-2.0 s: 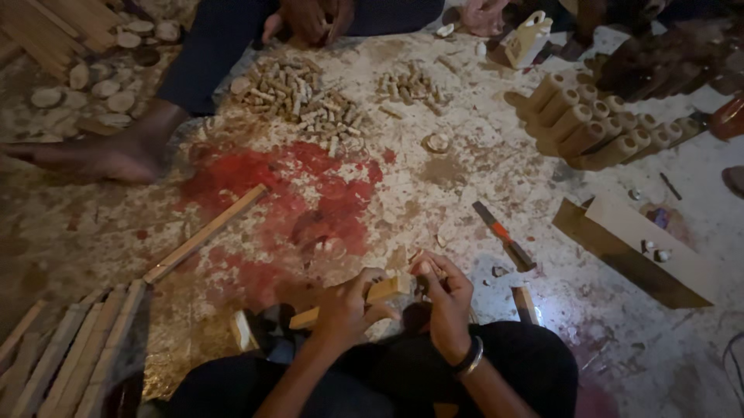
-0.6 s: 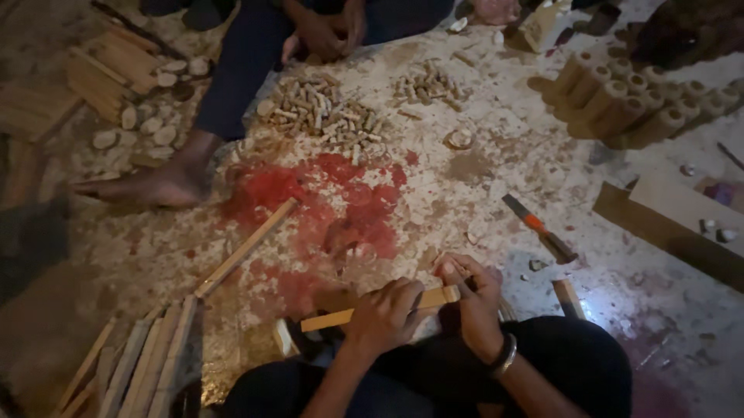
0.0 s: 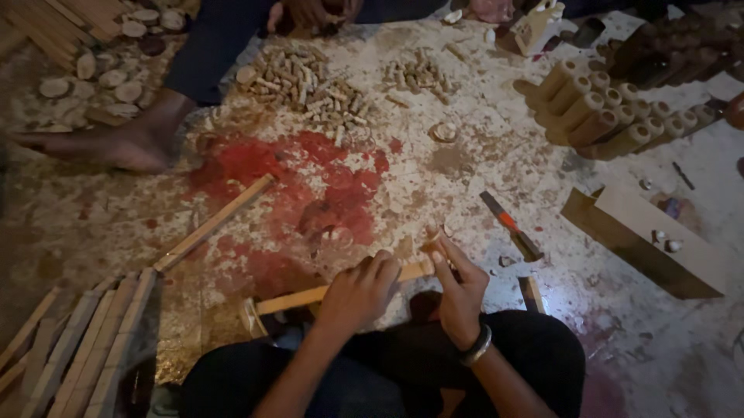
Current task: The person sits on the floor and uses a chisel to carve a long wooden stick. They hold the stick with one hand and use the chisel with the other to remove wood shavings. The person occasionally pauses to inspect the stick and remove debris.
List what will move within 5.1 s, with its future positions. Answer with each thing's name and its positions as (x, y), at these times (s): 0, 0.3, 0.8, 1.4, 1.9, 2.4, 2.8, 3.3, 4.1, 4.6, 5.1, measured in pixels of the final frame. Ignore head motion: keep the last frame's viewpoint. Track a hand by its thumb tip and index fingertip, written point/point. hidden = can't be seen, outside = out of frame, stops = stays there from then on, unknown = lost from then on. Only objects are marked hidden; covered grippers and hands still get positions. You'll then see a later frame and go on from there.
notched wooden stick: (346, 288) (324, 281) (311, 292) (310, 287) (314, 293) (311, 295) (306, 297) (309, 294) (330, 284) (316, 295) (321, 290)
small reddish sandpaper piece: (431, 244) (416, 245) (412, 231) (448, 225) hidden hidden hidden hidden (427, 235) (389, 250) (432, 235)
left hand: (399, 286)/(389, 266) (397, 276)/(394, 253) (381, 262)/(362, 251) (375, 263)/(360, 245) (368, 276)/(368, 242) (369, 270)/(369, 240) (369, 275)/(367, 252) (369, 272)/(369, 249) (385, 265)/(378, 241) (381, 263)/(376, 249) (382, 263)/(378, 257)
right hand: (435, 256)/(439, 232) (427, 251)/(422, 237) (415, 261)/(403, 234) (447, 243)/(442, 225) (414, 265)/(397, 241) (410, 269)/(392, 252) (414, 264)/(401, 244) (413, 267)/(400, 247) (430, 252)/(428, 236) (409, 257)/(396, 245) (428, 256)/(425, 233)

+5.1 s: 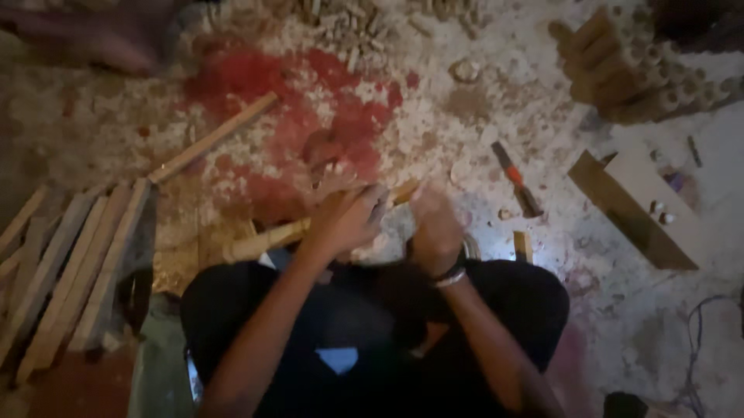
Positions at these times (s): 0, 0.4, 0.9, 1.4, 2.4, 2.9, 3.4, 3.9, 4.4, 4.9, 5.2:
notched wooden stick: (321, 223) (327, 221) (339, 210) (335, 216) (329, 224) (344, 190) (328, 190) (360, 186) (386, 183) (412, 168) (135, 177)
small reddish sandpaper piece: (439, 181) (473, 174) (434, 175) (398, 191) (411, 190) (442, 179) (389, 216) (416, 195) (478, 173) (523, 170) (517, 171)
left hand: (384, 203)/(381, 196) (380, 199)/(379, 180) (390, 199)/(376, 186) (381, 209)/(376, 190) (384, 211)/(380, 196) (373, 173)/(355, 174) (296, 153)/(306, 144) (283, 138)/(300, 130) (296, 143)/(303, 136) (322, 153)/(318, 144) (69, 252)/(47, 242)
right hand: (430, 202)/(431, 179) (476, 188)/(470, 161) (444, 194)/(442, 178) (411, 207)/(410, 194) (416, 215)/(415, 203) (458, 189)/(453, 180) (388, 216)/(386, 215) (427, 216)/(423, 195) (485, 183)/(485, 172) (518, 179)/(528, 164) (514, 180)/(520, 171)

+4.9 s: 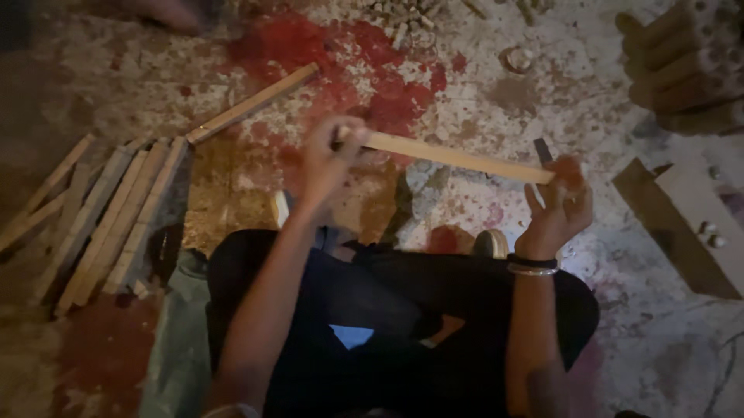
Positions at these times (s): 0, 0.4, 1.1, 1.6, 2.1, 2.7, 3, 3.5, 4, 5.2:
notched wooden stick: (448, 157) (173, 135) (99, 207) stops
plain wooden stick: (252, 103) (252, 103) (252, 103) (268, 99) (375, 115) (447, 166) (457, 176) (460, 174) (423, 173) (276, 77)
small reddish sandpaper piece: (565, 172) (559, 172) (540, 171) (513, 181) (488, 179) (439, 204) (450, 195) (447, 191) (434, 184) (437, 183)
left hand: (358, 131)/(354, 121) (108, 201)/(89, 189) (195, 155)/(175, 136) (246, 133)/(227, 114) (346, 132)/(360, 154) (431, 231)/(423, 229) (440, 244)/(434, 237) (434, 240)/(437, 233) (402, 210)/(404, 193) (355, 153)/(338, 155)
right hand: (558, 180)/(571, 166) (555, 181)/(562, 172) (542, 180)/(546, 174) (518, 189)/(514, 195) (494, 187)/(498, 174) (428, 192)/(439, 209) (448, 182)/(449, 198) (454, 180)/(442, 189) (432, 184)/(424, 188) (433, 178)/(428, 171)

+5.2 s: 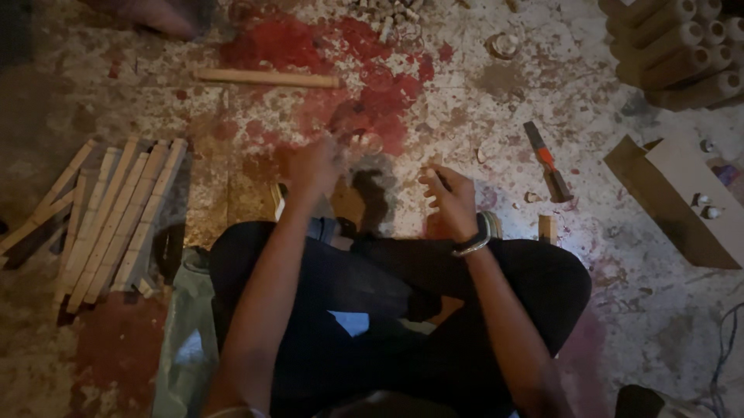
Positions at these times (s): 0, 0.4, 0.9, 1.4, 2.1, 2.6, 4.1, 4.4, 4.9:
small reddish sandpaper piece: (430, 171) (428, 170) (429, 170) (425, 172) (423, 172) (420, 172) stops
left hand: (349, 146)/(333, 149) (357, 156)/(340, 152) (361, 161)/(342, 162) (362, 160)/(344, 162) (364, 162)/(345, 162) (363, 166)/(347, 165) (365, 168)/(348, 168) (365, 169)/(348, 170) (359, 149)/(346, 148)
right hand: (426, 165)/(422, 160) (424, 167)/(421, 160) (423, 167)/(422, 159) (420, 169)/(419, 161) (417, 170)/(417, 162) (415, 172)/(415, 163) stops

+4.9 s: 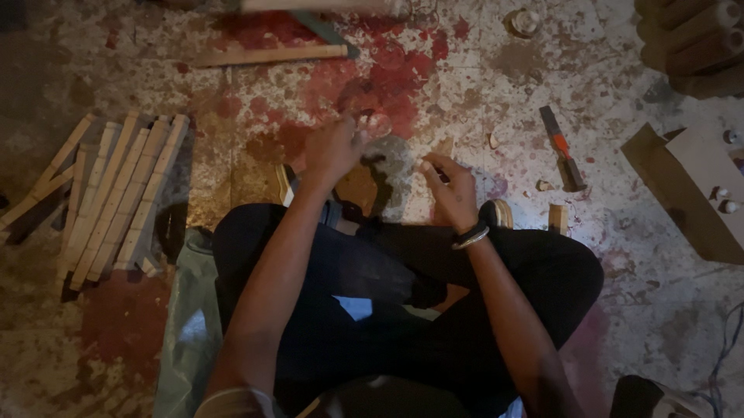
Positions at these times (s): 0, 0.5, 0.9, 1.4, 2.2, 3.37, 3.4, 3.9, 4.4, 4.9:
wooden stick with cross marks: (323, 6) (323, 6) (323, 6) (384, 59) (440, 84) (453, 135) (454, 134) (457, 141) (457, 149) (440, 153)
small reddish sandpaper piece: (425, 160) (433, 160) (436, 165) (416, 177) (479, 138) (429, 153) (442, 143) (488, 122) (527, 114) (449, 143)
left hand: (367, 131)/(353, 129) (356, 112)/(340, 90) (361, 90)/(366, 46) (360, 53)/(360, 33) (390, 118)/(381, 113) (402, 181)/(398, 170) (401, 181)/(398, 170) (404, 184)/(398, 174) (399, 189)/(401, 173) (391, 182)/(390, 157)
right hand: (420, 159)/(423, 150) (423, 156)/(427, 149) (427, 164)/(432, 157) (409, 181)/(415, 184) (480, 150)/(480, 134) (445, 164)/(437, 141) (457, 155)/(451, 131) (482, 147)/(476, 120) (511, 130)/(512, 110) (454, 151)/(453, 133)

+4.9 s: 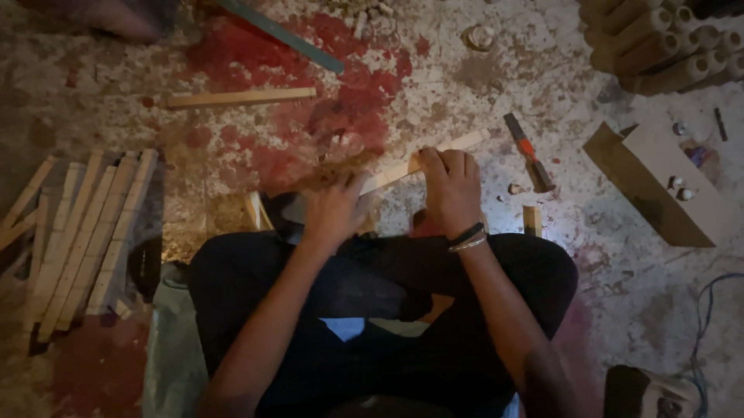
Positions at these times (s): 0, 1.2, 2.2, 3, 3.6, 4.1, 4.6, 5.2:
wooden stick with cross marks: (413, 166) (275, 90) (264, 86) (416, 153) (431, 154) (432, 164) (433, 163) (442, 166)
small reddish sandpaper piece: (421, 156) (452, 145) (443, 145) (376, 179) (471, 133) (497, 123) (477, 137) (412, 182)
left hand: (369, 197)/(366, 173) (279, 112)/(274, 121) (257, 111)/(250, 115) (375, 193)/(372, 176) (379, 202)/(375, 183) (376, 208)/(374, 186) (378, 205)/(374, 183) (383, 207)/(375, 188)
right hand: (426, 163)/(423, 146) (458, 154)/(458, 140) (451, 154)/(452, 143) (399, 189)/(385, 171) (469, 152)/(462, 124) (485, 146)/(478, 118) (468, 155)/(461, 147) (449, 181)/(440, 159)

